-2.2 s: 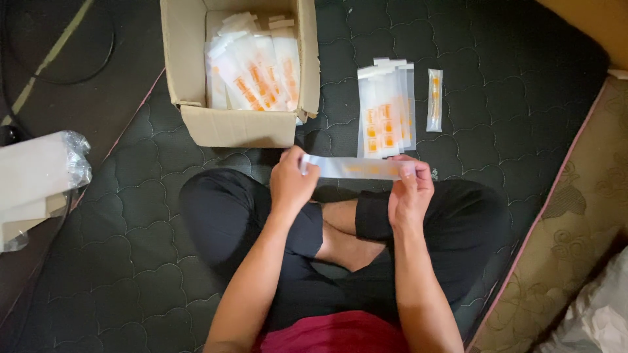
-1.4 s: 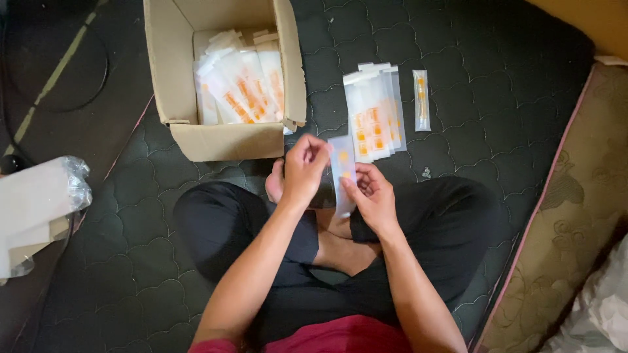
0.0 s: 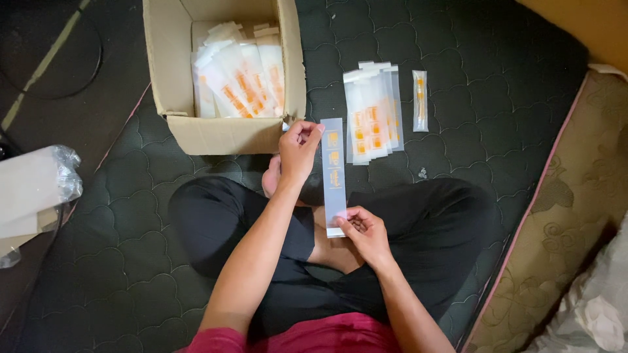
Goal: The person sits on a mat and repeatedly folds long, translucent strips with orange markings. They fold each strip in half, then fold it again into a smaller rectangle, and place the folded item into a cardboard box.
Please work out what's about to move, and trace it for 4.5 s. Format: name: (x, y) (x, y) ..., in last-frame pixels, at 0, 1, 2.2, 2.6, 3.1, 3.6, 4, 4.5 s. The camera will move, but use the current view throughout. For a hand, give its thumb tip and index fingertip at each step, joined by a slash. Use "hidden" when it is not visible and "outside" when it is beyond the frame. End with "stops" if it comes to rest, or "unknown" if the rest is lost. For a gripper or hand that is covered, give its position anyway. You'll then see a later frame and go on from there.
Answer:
translucent strip with orange markings: (334, 177) (353, 163) (355, 118) (360, 123) (361, 117) stops
left hand: (322, 128)/(319, 129) (347, 151)/(346, 149) (352, 89)/(351, 90) (359, 102)/(353, 94) (327, 80)/(327, 82) (232, 95)/(233, 97) (237, 87)/(236, 78) (224, 61)/(222, 57)
right hand: (337, 221)/(339, 217) (362, 165)/(353, 160) (359, 162)/(365, 152) (349, 154)/(368, 149) (352, 141)/(370, 126) (238, 95)/(239, 90) (254, 108)/(256, 102) (257, 60)/(255, 56)

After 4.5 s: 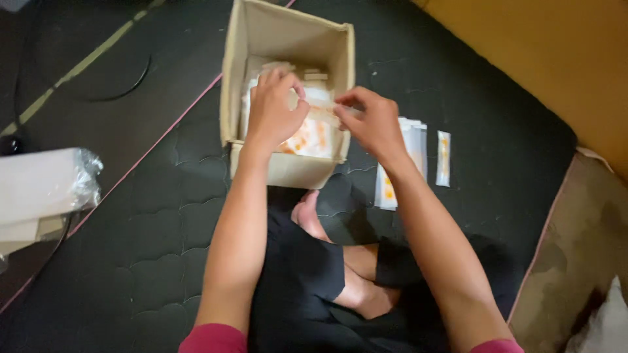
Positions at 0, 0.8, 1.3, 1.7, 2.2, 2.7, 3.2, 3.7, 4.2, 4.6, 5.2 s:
translucent strip with orange markings: (319, 106) (416, 219) (388, 196) (386, 191) (389, 190) (391, 191) (403, 200) (393, 213) (380, 223) (381, 206) (377, 208)
left hand: (301, 102)/(300, 99) (394, 217)/(393, 210) (353, 184)/(355, 183) (352, 180)/(353, 177) (355, 178)/(355, 177) (355, 180)/(355, 177) (362, 199)/(362, 197) (399, 204)/(401, 200) (383, 174)/(383, 172) (385, 154)/(388, 151) (381, 156)/(384, 154)
right hand: (337, 108)/(337, 104) (391, 210)/(390, 202) (419, 201)/(420, 200) (427, 198)/(429, 199) (431, 198)/(433, 199) (433, 199)/(435, 200) (448, 198)/(449, 197) (394, 207)/(395, 201) (374, 234)/(377, 225) (373, 244)/(376, 228) (368, 246)/(370, 232)

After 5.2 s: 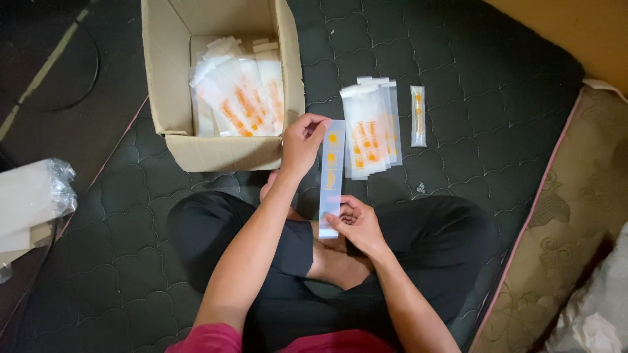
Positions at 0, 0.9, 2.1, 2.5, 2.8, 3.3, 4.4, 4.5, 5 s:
translucent strip with orange markings: (332, 178) (344, 158) (354, 168) (351, 163) (350, 162) (350, 162) (342, 181) (340, 180) (337, 190)
left hand: (326, 123)/(329, 120) (291, 138)/(291, 134) (295, 167)/(299, 168) (293, 163)/(295, 158) (293, 161)/(292, 157) (292, 159)/(291, 155) (341, 173)/(340, 175) (337, 167)/(335, 170) (333, 149)/(333, 149)
right hand: (328, 218)/(331, 203) (377, 182)/(380, 177) (385, 172)/(389, 174) (389, 171)/(392, 172) (388, 169)/(392, 171) (387, 168)/(391, 171) (345, 179)/(349, 171) (342, 184)/(346, 174) (334, 228)/(336, 219)

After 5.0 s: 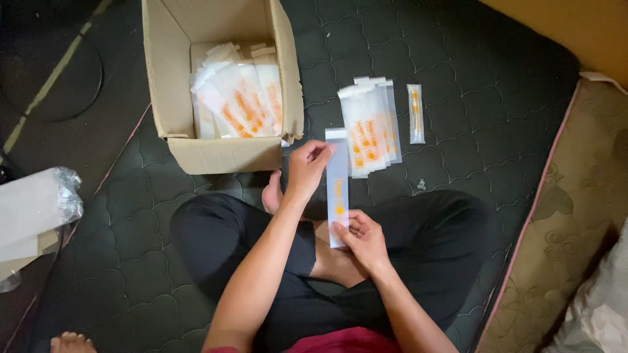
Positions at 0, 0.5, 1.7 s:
left hand: (332, 148)/(332, 148) (332, 139)/(333, 139) (334, 165)/(327, 173)
right hand: (335, 226)/(337, 217) (337, 222)/(339, 211) (356, 205)/(355, 205)

